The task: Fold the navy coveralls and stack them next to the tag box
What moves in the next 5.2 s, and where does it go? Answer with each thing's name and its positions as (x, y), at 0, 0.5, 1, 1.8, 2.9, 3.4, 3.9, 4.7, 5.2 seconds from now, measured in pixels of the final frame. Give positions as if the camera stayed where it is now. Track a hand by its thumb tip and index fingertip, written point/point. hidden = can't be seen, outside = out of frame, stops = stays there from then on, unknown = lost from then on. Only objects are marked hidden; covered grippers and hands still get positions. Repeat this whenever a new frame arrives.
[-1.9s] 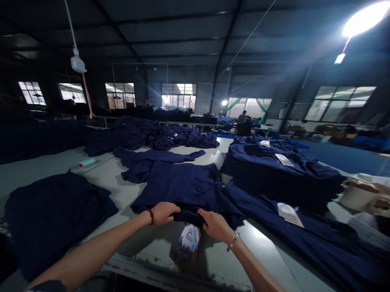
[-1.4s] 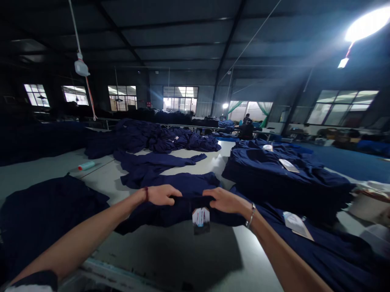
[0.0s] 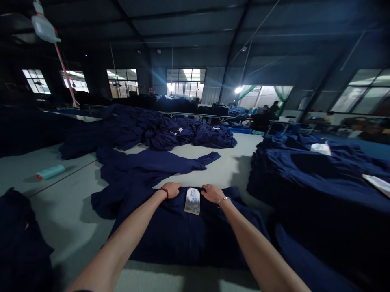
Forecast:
navy coverall with hang tag: (189, 227) outside outside outside stops
left hand: (176, 191)/(181, 190) (169, 224)/(176, 224) (175, 256)/(177, 250) (167, 278)/(175, 251) (138, 265)/(144, 241) (168, 284)/(174, 250) outside/(184, 259) (197, 278)/(189, 244) (192, 282)/(187, 242)
right hand: (203, 191)/(202, 190) (206, 232)/(209, 230) (216, 253)/(216, 249) (207, 276)/(206, 245) (225, 291)/(225, 258) outside/(201, 254) unknown

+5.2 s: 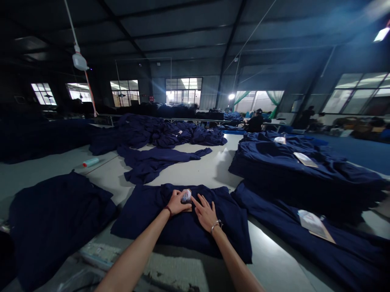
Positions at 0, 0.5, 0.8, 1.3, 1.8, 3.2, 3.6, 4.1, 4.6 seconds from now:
navy coverall with hang tag: (185, 221) (185, 221) (185, 221) (185, 221) (185, 221) (181, 218) (187, 218) (250, 202) (335, 225)
left hand: (191, 206)/(187, 192) (180, 192)/(185, 190) (191, 208)/(188, 193) (190, 211)/(187, 195) (181, 216)/(183, 203) (145, 204)/(151, 190) (157, 195)/(169, 184) (211, 170)/(225, 162) (264, 175)/(281, 169)

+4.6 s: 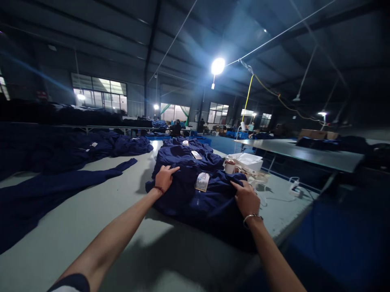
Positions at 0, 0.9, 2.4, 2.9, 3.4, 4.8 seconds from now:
navy coverall with hang tag: (201, 199) (200, 205) (180, 197) stops
navy coverall: (37, 195) (37, 195) (37, 195) (37, 195) (37, 195) (77, 232)
left hand: (169, 176)/(179, 167) (172, 187)/(175, 178) unknown
right hand: (239, 193)/(230, 182) (233, 204)/(234, 198) unknown

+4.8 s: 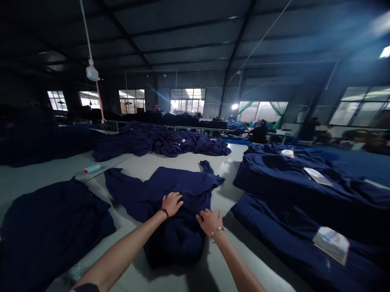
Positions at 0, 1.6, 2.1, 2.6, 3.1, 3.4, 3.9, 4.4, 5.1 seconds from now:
navy coverall: (174, 203) (171, 213) (171, 216) (171, 218) (184, 219) (187, 219) (185, 222) (187, 216) (188, 216)
left hand: (182, 202)/(183, 198) (202, 196)/(195, 191) unknown
right hand: (198, 215)/(199, 219) (202, 207)/(197, 199) unknown

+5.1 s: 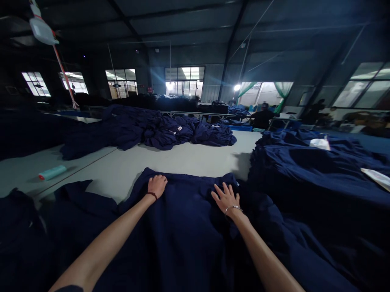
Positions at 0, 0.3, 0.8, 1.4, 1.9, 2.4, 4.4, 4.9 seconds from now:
left hand: (166, 182)/(166, 180) (168, 191)/(164, 181) (177, 188)/(177, 177) (181, 191)/(176, 177) (171, 232)/(170, 211) (161, 276)/(162, 239) outside/(167, 276) (149, 246)/(151, 224)
right hand: (213, 193)/(215, 186) (213, 194)/(215, 187) (201, 191)/(202, 183) (203, 192)/(208, 185) (201, 229)/(205, 213) (198, 275)/(202, 246) unknown

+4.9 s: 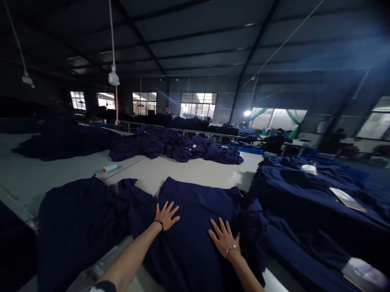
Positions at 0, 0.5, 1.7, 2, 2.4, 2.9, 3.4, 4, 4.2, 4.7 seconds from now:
navy coverall: (194, 231) (194, 231) (194, 231) (196, 216) (194, 222) (198, 224) (198, 225) (196, 224) (194, 227) (191, 227)
left hand: (180, 214)/(179, 205) (179, 223)/(179, 211) (132, 198)/(128, 188) (133, 196)/(137, 184) (154, 195)/(165, 178) (187, 211)/(192, 211) (200, 243)/(212, 242) (193, 245)/(207, 236) (181, 205)/(184, 201) (165, 200)/(170, 199)
right hand: (209, 227)/(211, 217) (207, 236)/(209, 224) unknown

